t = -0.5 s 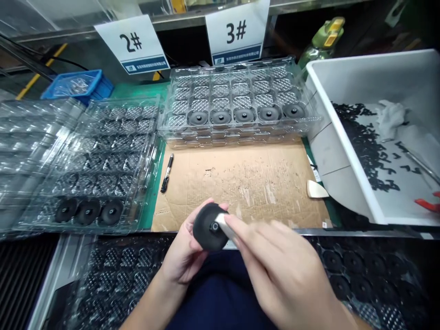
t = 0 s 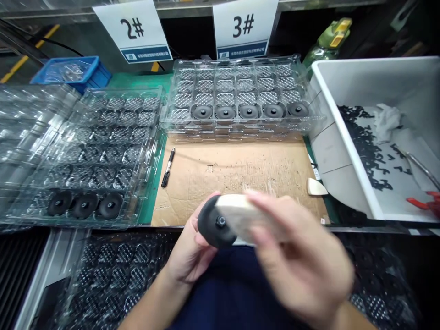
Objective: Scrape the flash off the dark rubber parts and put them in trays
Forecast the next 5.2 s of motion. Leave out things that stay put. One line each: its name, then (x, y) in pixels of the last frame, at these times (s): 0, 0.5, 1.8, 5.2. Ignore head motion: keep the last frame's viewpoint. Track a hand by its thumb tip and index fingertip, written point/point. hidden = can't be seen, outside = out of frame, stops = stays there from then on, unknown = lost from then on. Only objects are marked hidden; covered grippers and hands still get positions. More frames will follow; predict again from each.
cream wedge-shaped pad: (239, 214) (213, 244) (238, 223) (198, 219)
right hand: (253, 235)/(244, 202) (234, 256)/(208, 239) (280, 230)/(253, 219) (230, 218)/(205, 215)

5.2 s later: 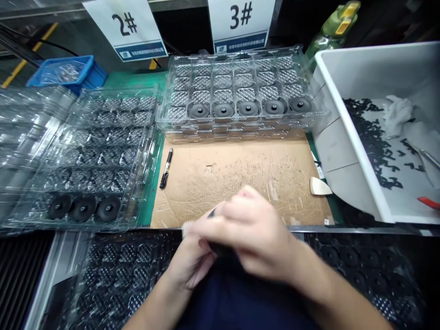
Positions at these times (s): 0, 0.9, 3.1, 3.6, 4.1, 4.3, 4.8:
dark rubber disc with metal center: hidden (214, 220) hidden (221, 225) (215, 237) (223, 237) (222, 244)
cream wedge-shaped pad: (190, 227) (215, 225) (213, 220) (279, 215) (203, 252) (230, 258) (249, 195)
right hand: (225, 226)/(198, 222) (217, 236)/(201, 223) (243, 252)/(216, 231) (272, 230)/(266, 202) (231, 266)/(206, 247) (259, 273)/(230, 260) (261, 207)/(245, 192)

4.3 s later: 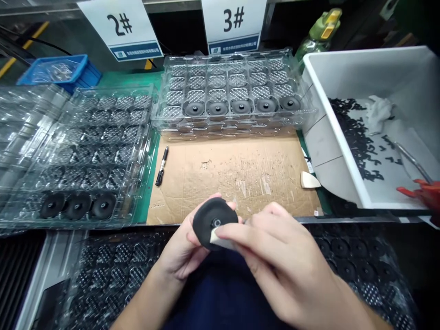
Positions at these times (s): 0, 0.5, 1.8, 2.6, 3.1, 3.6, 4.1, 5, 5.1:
dark rubber disc with metal center: (215, 223) (214, 229) (207, 216) (199, 215) (209, 222) (206, 221) (202, 221) (195, 222) (206, 223)
cream wedge-shaped pad: (221, 239) (239, 185) (212, 193) (206, 237) (212, 203) (218, 191) (227, 197) stops
left hand: (209, 234)/(216, 199) (202, 235)/(221, 203) (194, 220)/(209, 197) (198, 225)/(207, 196) (199, 230)/(207, 196) unknown
right hand: (247, 251)/(221, 240) (251, 195)/(236, 183) (228, 197)/(207, 192) (205, 236)/(183, 225) (231, 224)/(209, 213) (232, 201)/(211, 191) (237, 200)/(228, 189) (252, 205)/(250, 211) (249, 207)/(246, 203)

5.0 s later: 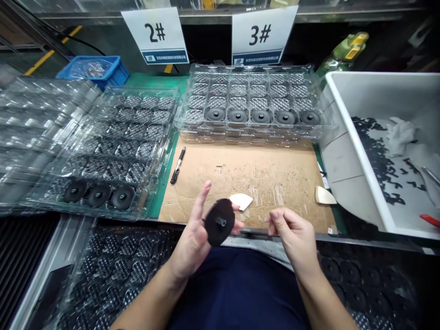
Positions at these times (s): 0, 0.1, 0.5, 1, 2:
dark rubber disc with metal center: (219, 222) (230, 224) (237, 233) (233, 246) (244, 213)
left hand: (208, 229)/(209, 187) (234, 249)/(202, 190) (242, 256)/(218, 206) (242, 278)/(226, 218) (239, 199)/(240, 216)
right hand: (269, 213)/(267, 218) (267, 215)/(264, 210) (261, 234)/(263, 223) (245, 269)/(249, 263) (267, 191)/(266, 192)

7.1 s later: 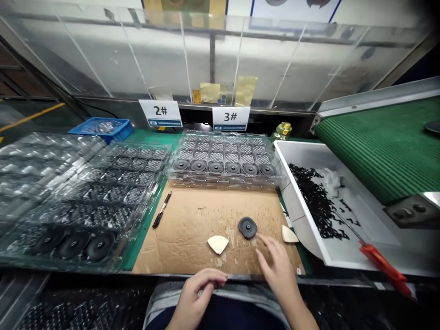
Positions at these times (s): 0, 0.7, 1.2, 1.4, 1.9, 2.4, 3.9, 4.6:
cream wedge-shaped pad: (218, 244) (218, 244) (218, 244) (218, 244) (214, 248) (193, 260) (192, 238) (230, 249)
dark rubber disc with metal center: (247, 227) (233, 256) (229, 280) (226, 284) (189, 249) (194, 250) (206, 268) (204, 255)
left hand: (215, 279)/(227, 284) (212, 277)/(217, 253) (221, 286)/(233, 257) (220, 292)/(229, 257) (178, 248)/(187, 234) (194, 248)/(199, 231) (209, 254)/(217, 242) (202, 257)/(207, 233)
right hand: (258, 251)/(255, 236) (232, 256)/(227, 238) (230, 257)/(217, 251) (228, 261)/(214, 255) (216, 252)/(212, 244) (197, 254)/(186, 241) (212, 242)/(196, 238) (228, 249)/(224, 238)

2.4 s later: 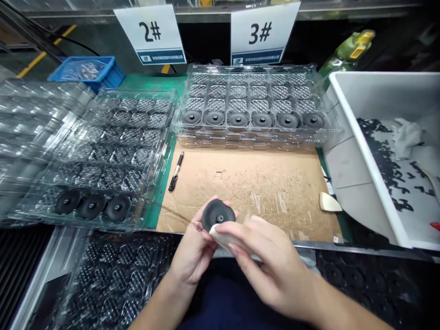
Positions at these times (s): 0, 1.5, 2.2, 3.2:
cream wedge-shaped pad: (223, 237) (220, 214) (259, 216) (258, 220)
dark rubber disc with metal center: (218, 218) (236, 241) (234, 228) (233, 222)
left hand: (222, 223)/(223, 199) (245, 234)/(249, 214) (236, 239)/(237, 204) (219, 224)/(236, 202)
right hand: (228, 233)/(211, 217) (255, 223)/(228, 216) (259, 218)/(252, 205) (256, 222)/(248, 210)

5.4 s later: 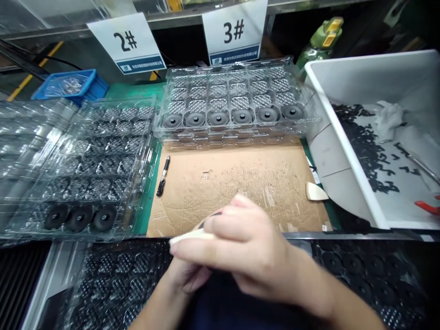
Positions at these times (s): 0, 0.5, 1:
cream wedge-shaped pad: (189, 238) (219, 219) (211, 208)
dark rubber disc with metal center: hidden (215, 237) (204, 219)
right hand: (223, 246)/(194, 242) (233, 223)/(209, 225) (228, 220)/(207, 204)

